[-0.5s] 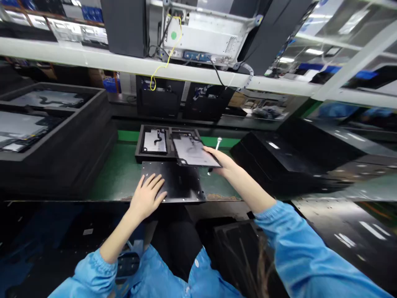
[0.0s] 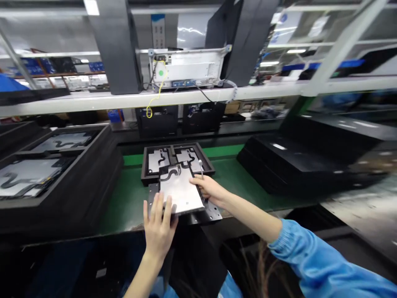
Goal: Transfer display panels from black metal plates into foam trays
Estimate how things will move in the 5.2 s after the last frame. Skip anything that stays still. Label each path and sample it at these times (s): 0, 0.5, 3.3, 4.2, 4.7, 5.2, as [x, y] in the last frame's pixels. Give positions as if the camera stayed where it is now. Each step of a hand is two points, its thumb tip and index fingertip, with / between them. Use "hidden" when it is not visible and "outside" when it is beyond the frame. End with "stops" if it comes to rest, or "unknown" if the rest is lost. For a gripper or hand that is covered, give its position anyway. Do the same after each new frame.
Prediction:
display panel with ribbon cable: [181, 190] [187, 205] [205, 196] [157, 160] stops
black two-slot foam tray: [310, 240] outside [177, 160] stops
left hand: [170, 212]/[168, 199] [175, 234]/[190, 215] [181, 217]/[192, 208] [144, 209]/[147, 204] [146, 209]/[146, 205] [80, 247]/[77, 238]
right hand: [188, 179]/[196, 181] [316, 260]/[319, 256] [214, 190]/[212, 190] [172, 133]/[171, 137] [208, 175]/[206, 178] [218, 250]/[220, 250]

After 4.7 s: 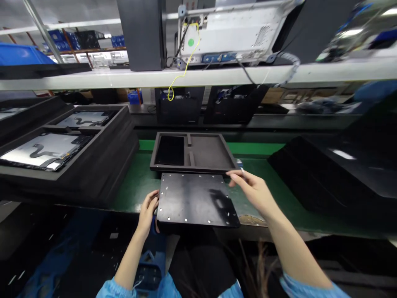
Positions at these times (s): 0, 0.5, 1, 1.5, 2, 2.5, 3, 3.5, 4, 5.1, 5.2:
black metal plate with screws: hidden [98, 262] [98, 262] [92, 253] [95, 262] [116, 266] [159, 273] outside [204, 193] [201, 198] [201, 198]
left hand: [156, 197]/[157, 192] [94, 220]/[92, 211] [118, 268]/[97, 263] [115, 267]/[100, 262] [113, 278]/[102, 265] unknown
right hand: [232, 175]/[229, 177] [227, 253]/[229, 252] [211, 250]/[216, 247] [211, 244]/[216, 250] [211, 245]/[214, 245] [211, 246]/[210, 244] [199, 289]/[190, 234] [338, 224]/[261, 202] [253, 207]/[257, 189] [232, 244]/[219, 246] [234, 244]/[221, 244]

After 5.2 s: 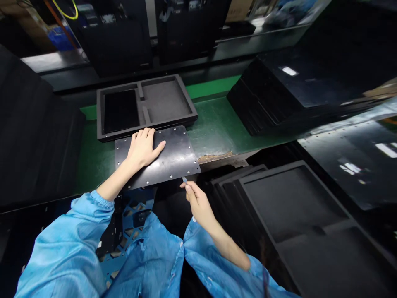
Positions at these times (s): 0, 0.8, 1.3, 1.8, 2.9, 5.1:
display panel with ribbon cable: hidden hidden hidden hidden [153, 103] [118, 109]
black metal plate with screws: [159, 157] [153, 154] [150, 147] [138, 156] [154, 156] [154, 156]
left hand: [164, 141]/[156, 131] [150, 169]/[165, 161] [149, 157]/[160, 148] [147, 150]/[157, 140] [133, 175]/[132, 161] unknown
right hand: [189, 185]/[181, 187] [189, 177]/[188, 174] [156, 178]/[151, 161] [156, 158]/[153, 158] [147, 89]/[156, 95] unknown

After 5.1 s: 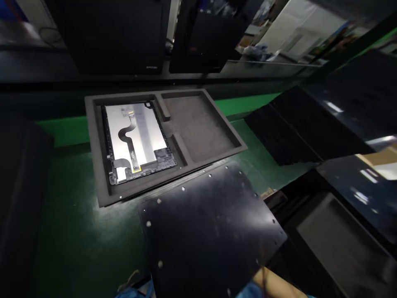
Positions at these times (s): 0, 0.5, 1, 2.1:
black metal plate with white label: hidden outside hidden [231, 219]

